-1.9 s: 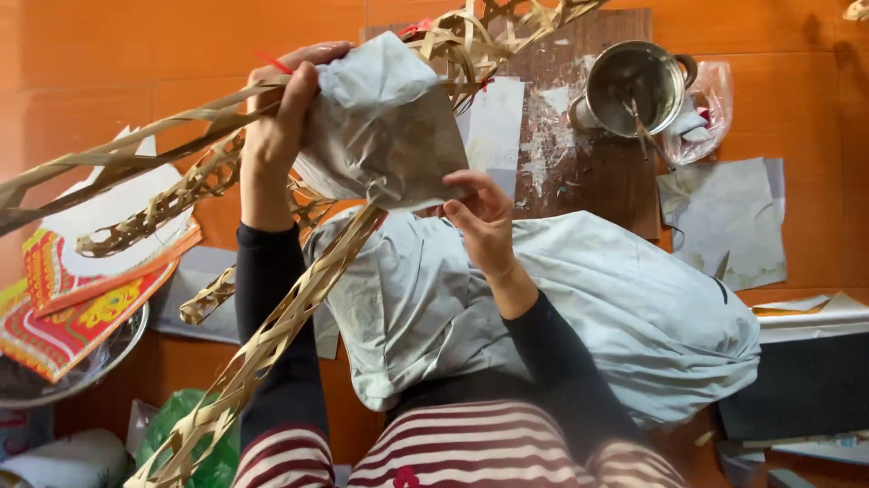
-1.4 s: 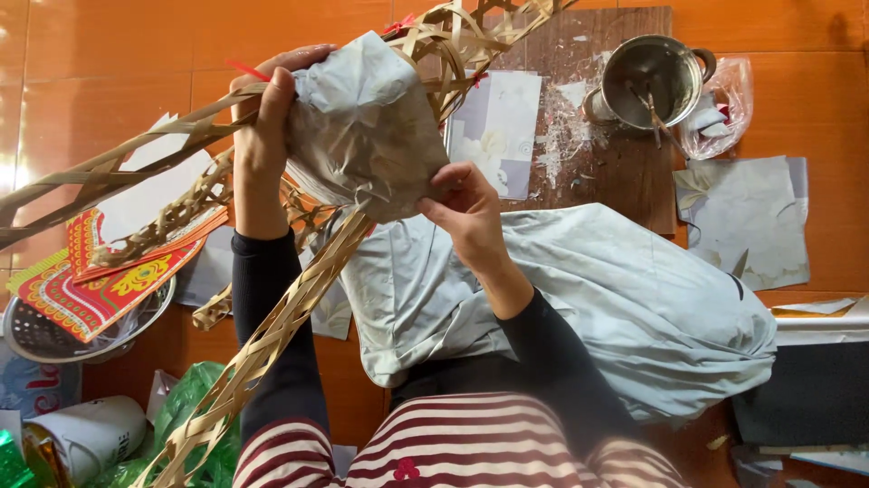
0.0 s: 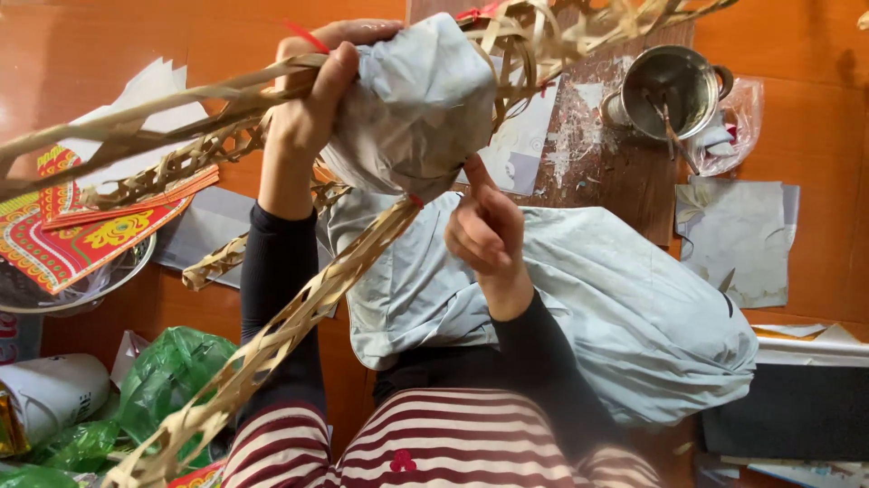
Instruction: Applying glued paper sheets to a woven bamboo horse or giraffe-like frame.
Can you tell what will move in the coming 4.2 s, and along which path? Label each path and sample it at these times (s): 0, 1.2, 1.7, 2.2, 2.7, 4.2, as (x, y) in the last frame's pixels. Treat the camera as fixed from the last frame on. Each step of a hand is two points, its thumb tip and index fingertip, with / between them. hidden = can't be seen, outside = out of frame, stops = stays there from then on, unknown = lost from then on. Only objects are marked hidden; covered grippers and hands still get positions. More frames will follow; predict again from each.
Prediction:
woven bamboo horse frame: (380, 122) (376, 60) (371, 121) (416, 141) (396, 78) outside
chopstick glue applicator: (669, 126) (669, 126) (669, 126) (669, 126) (669, 126) (659, 163)
grey patterned paper sheet: (414, 106) hidden (251, 102) (295, 119) hidden outside
left hand: (345, 44)/(382, 25) (206, 33)/outside (257, 132)/(273, 99) (287, 146)/(300, 116) (291, 124)/(315, 105) (457, 183)/(455, 175)
right hand: (488, 209)/(452, 153) (552, 246)/(545, 214) (567, 266)/(565, 217) (542, 266)/(555, 220) (406, 131)/(418, 99) (669, 189)/(680, 180)

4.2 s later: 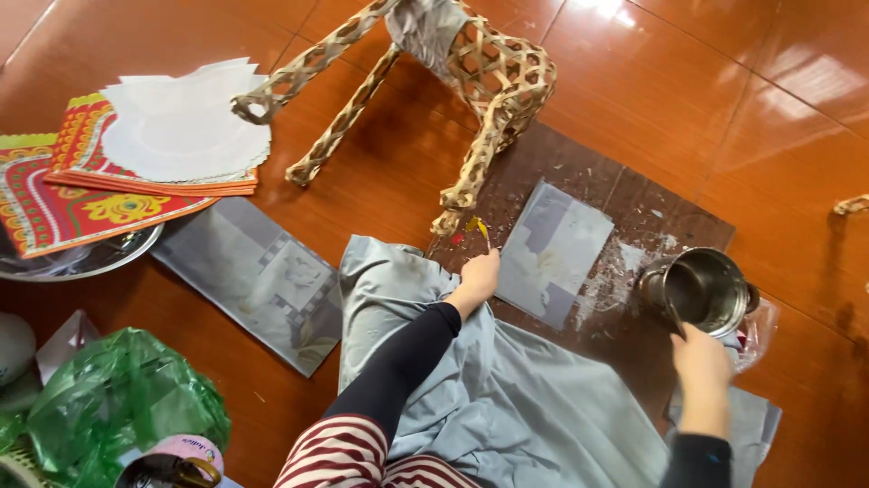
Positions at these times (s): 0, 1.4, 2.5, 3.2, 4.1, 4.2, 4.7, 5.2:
chopstick glue applicator: (675, 312) (685, 315) (536, 296) (616, 252) (507, 323) (522, 341) (550, 234) (663, 303)
grey patterned paper sheet: (554, 252) (573, 260) (574, 249) (568, 248) (552, 253) (550, 255) (554, 250) (545, 259)
left hand: (489, 267)/(489, 259) (509, 284)/(513, 273) (506, 270)/(510, 273) (504, 267)/(507, 274) (506, 265)/(505, 271) (506, 266)/(505, 273) (510, 270)/(510, 275) (516, 272)/(517, 280)
right hand: (678, 336)/(688, 332) (670, 363)/(660, 347) (504, 365)/(519, 331) (577, 301)/(602, 281) (517, 385)/(523, 354) (536, 396)/(541, 366) (554, 283)/(567, 263) (668, 315)/(661, 310)

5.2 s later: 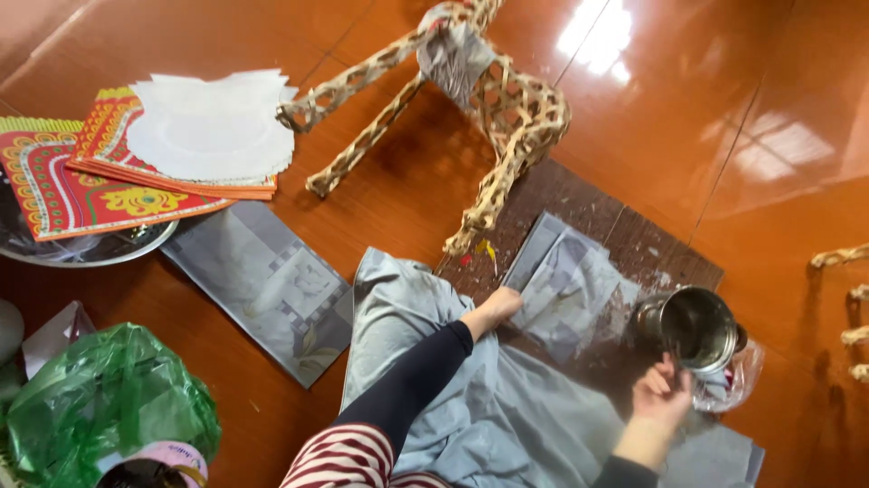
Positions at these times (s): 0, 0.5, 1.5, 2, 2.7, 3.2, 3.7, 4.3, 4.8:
woven bamboo horse frame: (489, 98) (489, 98) (488, 132) (507, 170) (520, 175) (520, 175) (520, 175) (517, 168) (525, 171)
chopstick glue applicator: (675, 346) (709, 363) stops
grey patterned paper sheet: (434, 41) (434, 41) (432, 80) (448, 115) (456, 119) (456, 119) (456, 119) (451, 113) (461, 110)
grey patterned paper sheet: (568, 291) (583, 292) (566, 400) (539, 338) (561, 280) (559, 273) (556, 265) (574, 243) (578, 259)
left hand: (527, 298)/(527, 306) (540, 305)/(540, 312) (524, 226)/(532, 217) (503, 235)/(530, 252) (519, 258)/(520, 247) (521, 260)/(521, 247) (518, 249)/(513, 228) (574, 256)/(557, 224) (584, 266)/(582, 250)
right hand: (675, 356)/(668, 351) (549, 340)/(572, 324) (640, 438)/(614, 417) (559, 266)/(577, 280) (618, 203)/(623, 200) (624, 223)/(635, 210) (570, 229)/(629, 220) (597, 252)/(578, 244) (580, 289)/(594, 273)

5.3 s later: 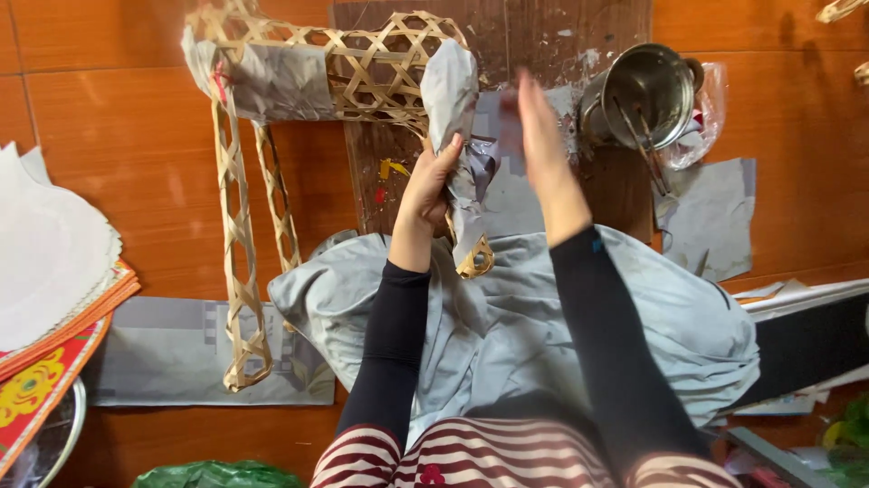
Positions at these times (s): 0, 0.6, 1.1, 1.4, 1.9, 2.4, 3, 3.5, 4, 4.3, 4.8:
woven bamboo horse frame: (333, 81) (329, 76) (332, 79) (334, 87) (336, 87) (338, 83) (234, 11) (245, 35) stops
chopstick glue applicator: (642, 146) (642, 146) (642, 146) (642, 146) (642, 146) (642, 146) (642, 146) (642, 146) (659, 124) (628, 135) (532, 206)
grey patterned paper sheet: (456, 142) (460, 140) (462, 142) (460, 144) (457, 137) (456, 128) (355, 66) (362, 86) stops
grey patterned paper sheet: (505, 176) (505, 176) (505, 176) (505, 176) (505, 176) (505, 176) (505, 176) (547, 149) (532, 163) (523, 171) (499, 168)
left hand: (457, 135)/(461, 125) (455, 131)/(461, 123) (456, 130)/(458, 118) (456, 138)/(459, 129) (447, 139)/(476, 156) (436, 137)/(456, 129) (345, 63)/(347, 51) (468, 199)/(462, 189) (458, 199)/(458, 196) (450, 199)/(458, 197) (444, 200)/(452, 197)
right hand: (525, 82)/(516, 62) (505, 198)/(463, 190) (503, 202)/(481, 195) (497, 150)/(496, 148) (475, 142)/(466, 143) (460, 154)/(463, 146) (462, 200)/(470, 164) (478, 187)/(485, 151) (659, 163)/(665, 147) (638, 172)/(636, 161) (556, 248)/(549, 218)

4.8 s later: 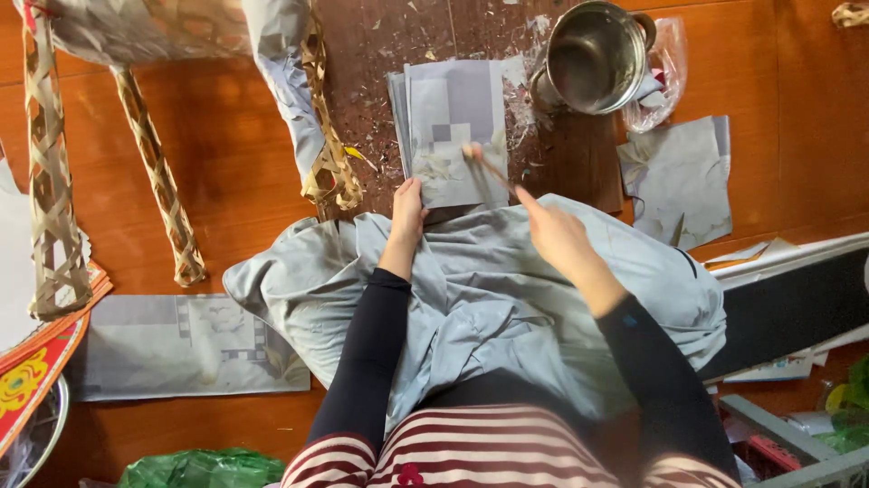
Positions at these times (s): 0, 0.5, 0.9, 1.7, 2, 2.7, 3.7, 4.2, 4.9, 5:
woven bamboo horse frame: (170, 30) (170, 30) (170, 30) (170, 30) (170, 30) (170, 30) outside outside (259, 84) (249, 82)
chopstick glue applicator: (492, 169) (436, 188) (508, 192) (489, 95) (572, 64) (564, 142) stops
grey patterned paper sheet: (288, 75) (288, 75) (288, 75) (288, 75) (288, 75) (288, 75) outside outside (339, 19) (336, 27)
grey patterned paper sheet: (456, 133) (453, 133) (454, 127) (455, 123) (465, 135) (454, 153) (519, 266) (491, 319) (283, 225) (267, 231)
left hand: (417, 175)/(426, 172) (417, 178)/(425, 177) (415, 174)/(426, 170) (414, 171)/(423, 174) (421, 169)/(432, 171) (350, 208)/(352, 199) (303, 76)/(285, 68) (371, 53)/(367, 51) (269, 179)/(271, 163) (266, 176)/(225, 157)
right hand: (527, 213)/(516, 182) (468, 251)/(455, 214) (519, 260)/(520, 232) (500, 156)/(502, 129) (584, 122)/(584, 107) (493, 180)/(491, 176) (581, 268)/(559, 257) (563, 298)/(538, 283) (242, 138)/(248, 127) (225, 138)/(232, 128)

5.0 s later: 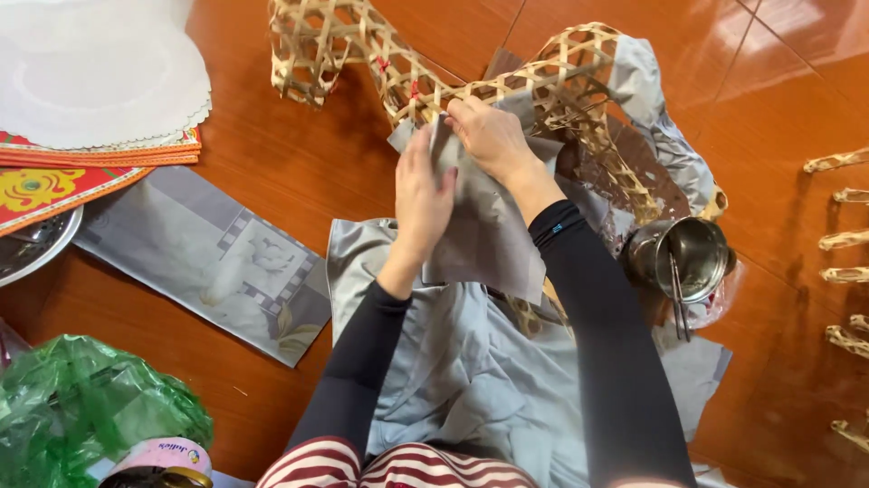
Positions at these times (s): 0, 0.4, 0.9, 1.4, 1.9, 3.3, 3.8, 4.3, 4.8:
woven bamboo horse frame: (496, 98) (496, 98) (496, 98) (498, 105) (497, 104) (497, 104) (502, 106) (567, 70) (558, 4)
grey patterned paper sheet: (405, 136) (405, 136) (405, 136) (407, 142) (414, 135) (411, 127) (417, 125) (581, 55) hidden
grey patterned paper sheet: (654, 115) (654, 115) (654, 115) (664, 132) (665, 137) (666, 149) (681, 162) (634, 130) (567, 84)
grey patterned paper sheet: (482, 217) (484, 219) (484, 217) (475, 210) (457, 161) (460, 159) (460, 148) (695, 137) (612, 94)
left hand: (451, 167)/(430, 132) (446, 151)/(443, 126) (467, 154)/(460, 117) (468, 147)/(454, 109) (475, 162)/(439, 129) (463, 154)/(430, 138) (461, 152)/(433, 140) (526, 228)/(526, 156) (589, 173)/(586, 118)
right hand: (446, 120)/(453, 116) (441, 109)/(451, 108) (463, 202)/(484, 155) (457, 206)/(461, 187) (472, 192)/(469, 178) (467, 232)/(465, 190) (482, 211)/(494, 161) (650, 164)/(696, 115) (608, 126)/(651, 93)

